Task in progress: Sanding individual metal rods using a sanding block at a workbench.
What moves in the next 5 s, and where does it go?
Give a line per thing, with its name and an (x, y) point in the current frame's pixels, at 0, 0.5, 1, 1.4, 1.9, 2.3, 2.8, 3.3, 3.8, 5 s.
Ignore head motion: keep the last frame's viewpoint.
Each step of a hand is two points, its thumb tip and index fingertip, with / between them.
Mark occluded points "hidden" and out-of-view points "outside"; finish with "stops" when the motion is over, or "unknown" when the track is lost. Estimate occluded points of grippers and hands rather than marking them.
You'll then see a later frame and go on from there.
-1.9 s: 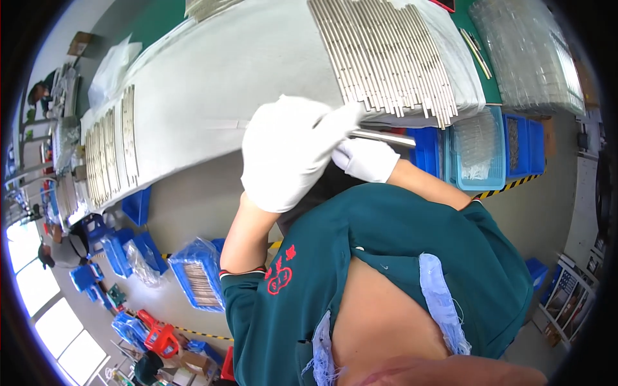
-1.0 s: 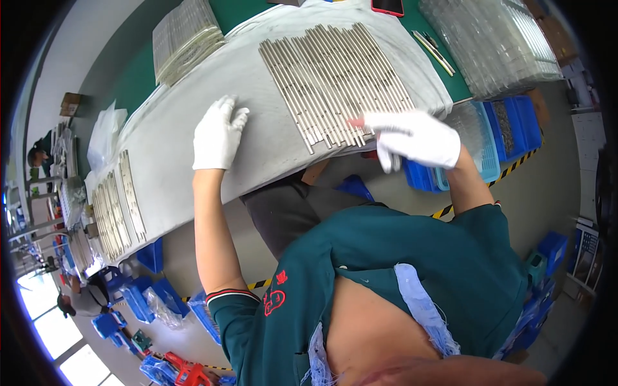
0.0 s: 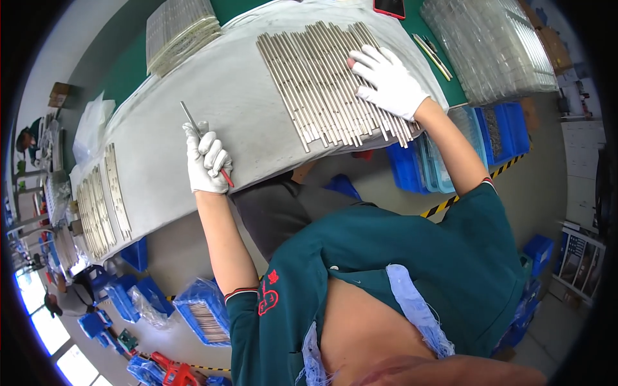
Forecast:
flat metal file with red handle: (206, 144) (206, 145) (207, 146) (208, 145) (208, 144) (209, 143) (209, 143) (209, 142) hidden (217, 128)
large batch of metal rods: (333, 85) (340, 83) (346, 81) (341, 83) (354, 79) (357, 77) (357, 84) (361, 77) (361, 78) (352, 91)
right hand: (358, 89)/(352, 60) (367, 95)/(358, 61) (391, 81)/(384, 57) (291, 118)/(266, 93) (340, 78)/(323, 51) (279, 42)/(284, 25) (298, 47)/(303, 31) (328, 23)/(332, 13) (332, 20)/(331, 14) (242, 156)/(251, 140)

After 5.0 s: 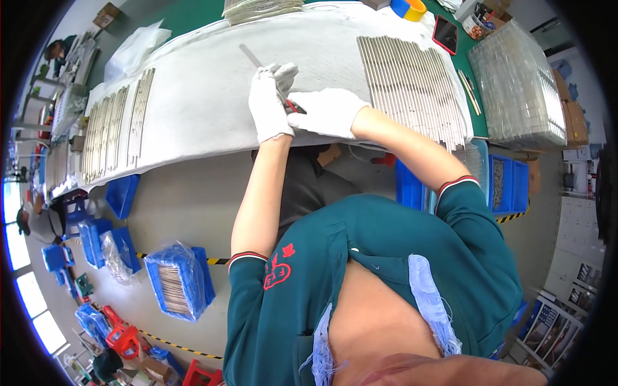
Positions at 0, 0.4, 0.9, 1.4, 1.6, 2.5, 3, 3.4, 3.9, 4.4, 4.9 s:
flat metal file with red handle: (274, 85) (302, 100) (328, 132) (378, 167) (379, 184) (421, 174) (307, 86) (310, 90) (319, 96) (331, 128) (332, 125)
small bunch of metal rods: (139, 115) (139, 115) (139, 115) (139, 115) (139, 115) (139, 115) (137, 116) (147, 114) (166, 127) stops
metal rod: hidden hidden hidden hidden hidden hidden hidden hidden hidden (186, 118) (257, 116)
left hand: (265, 71)/(275, 65) (347, 169)/(315, 145) (360, 222)/(333, 191) (362, 227)/(335, 211) (365, 230)/(335, 220) (246, 211)/(234, 210) (152, 114)/(134, 117) (160, 111)/(141, 118) (185, 114)/(162, 118) (202, 86)/(195, 92) (266, 96)/(264, 103)
right hand: (291, 117)/(300, 108) (321, 144)/(314, 156) (340, 141)/(319, 145) (399, 176)/(393, 168) (426, 185)/(418, 182) (432, 178)/(431, 180) (319, 107)/(312, 88) (321, 110)/(312, 90) (329, 114)/(320, 92) (343, 149)/(335, 125) (345, 151)/(335, 123)

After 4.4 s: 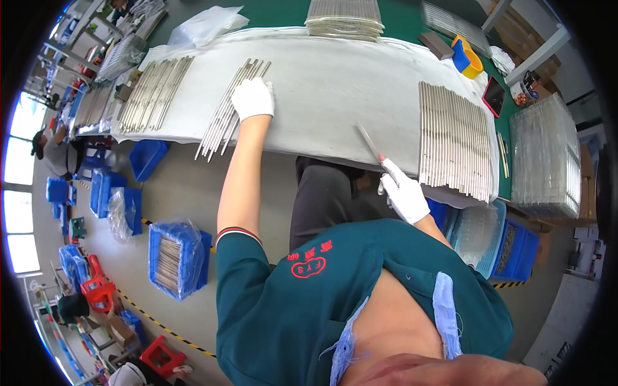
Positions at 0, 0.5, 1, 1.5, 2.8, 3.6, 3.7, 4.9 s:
flat metal file with red handle: (379, 156) (380, 154) (381, 165) (375, 169) (379, 172) (374, 151) (376, 153) (370, 160)
metal rod: (245, 104) (315, 125) (324, 170) (319, 174) stops
left hand: (270, 80)/(261, 84) (330, 109)/(324, 115) (342, 160)/(342, 172) (343, 162)/(341, 176) (343, 164)/(342, 169) (344, 162)/(345, 171) stops
right hand: (384, 179)/(382, 155) (385, 181)/(383, 154) (388, 195)/(385, 167) (386, 194)/(377, 169) (388, 200)/(382, 184) (382, 186)/(370, 166) (382, 187)/(370, 167) (384, 191)/(373, 170)

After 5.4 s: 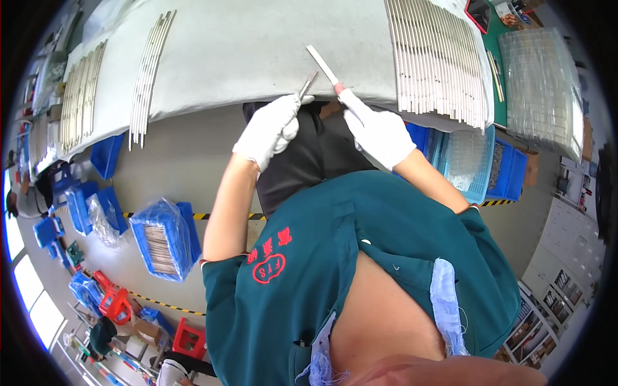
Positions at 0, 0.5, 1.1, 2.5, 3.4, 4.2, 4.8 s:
flat metal file with red handle: (336, 84) (331, 92) (332, 93) (341, 107) (297, 45) (332, 88) (337, 85)
metal rod: (280, 123) (311, 133) (311, 134) (291, 127) (378, 109) (424, 62) hidden
left hand: (295, 100)/(309, 103) (314, 105)/(326, 105) (316, 105)/(327, 105) (303, 102)/(319, 107) (380, 121)/(400, 116) (433, 89)/(436, 86) (449, 99)/(457, 87)
right hand: (354, 124)/(346, 105) (347, 125)/(333, 93) (350, 125)/(333, 93) (359, 137)/(341, 107) (328, 119)/(323, 110) (333, 113)/(327, 93) (337, 106)/(327, 93)

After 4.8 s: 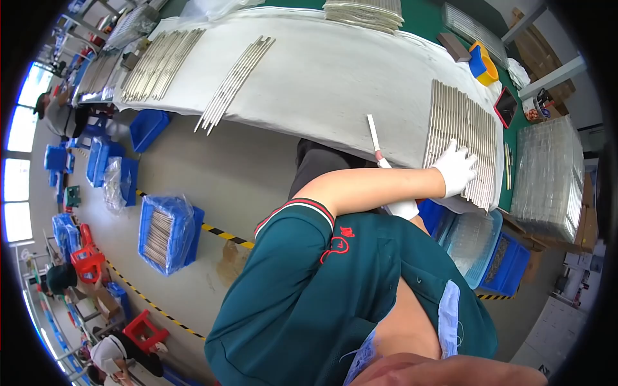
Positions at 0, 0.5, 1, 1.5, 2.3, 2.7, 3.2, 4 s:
flat metal file with red handle: (378, 151) (391, 152) (388, 153) (385, 157) (382, 169) (379, 166) (376, 154) (378, 168)
metal rod: hidden hidden (257, 85) (330, 120) (318, 157) (323, 159) (318, 162) (315, 160)
left hand: (464, 181)/(473, 172) (268, 66)/(252, 59) (278, 64)/(272, 66) (345, 114)/(339, 112) (341, 150)/(344, 157) (345, 149)/(345, 156) (345, 155)/(346, 155) (336, 162)/(345, 156)
right hand: (373, 167)/(367, 155) (387, 178)/(391, 155) (385, 177)/(392, 150) (389, 187)/(389, 160) (390, 195)/(383, 170) (387, 190)/(376, 166) (385, 187)/(377, 165) (392, 193)/(380, 173)

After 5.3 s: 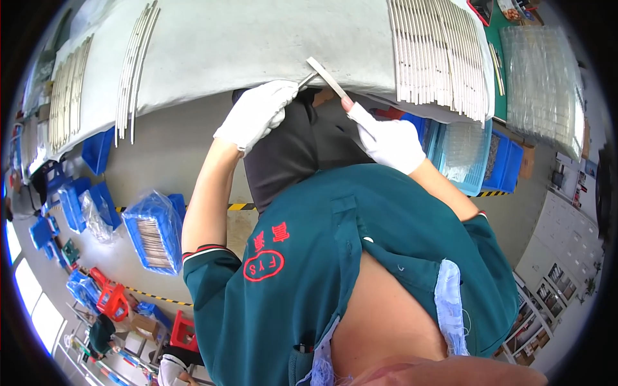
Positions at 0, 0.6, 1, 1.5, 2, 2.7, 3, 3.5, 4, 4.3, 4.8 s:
flat metal file with red handle: (344, 96) (344, 75) (336, 95) (348, 72) (341, 81) (331, 83) (332, 68) (330, 79) (331, 62) (332, 71) (316, 68)
metal rod: (263, 113) (266, 110) (271, 111) (306, 116) (308, 116) (308, 119) (308, 117) (309, 118) (310, 115) (299, 103) (404, 43)
left hand: (293, 88)/(297, 91) (294, 91)/(299, 94) (294, 91)/(299, 93) (313, 92)/(323, 91) (315, 93)/(324, 93) (312, 90)/(321, 92) (312, 91)/(321, 91) (312, 90)/(322, 92) (312, 88)/(322, 88) (322, 95)/(323, 89) (427, 67)/(431, 67)
right hand: (362, 120)/(340, 96) (361, 114)/(345, 88) (358, 124)/(337, 98) (351, 115)/(349, 76) (349, 117)/(345, 76) (345, 120)/(330, 81) (343, 109)/(334, 70) (340, 118)/(331, 76) (337, 108)/(331, 75) (337, 111)/(334, 73) (327, 108)/(329, 111)

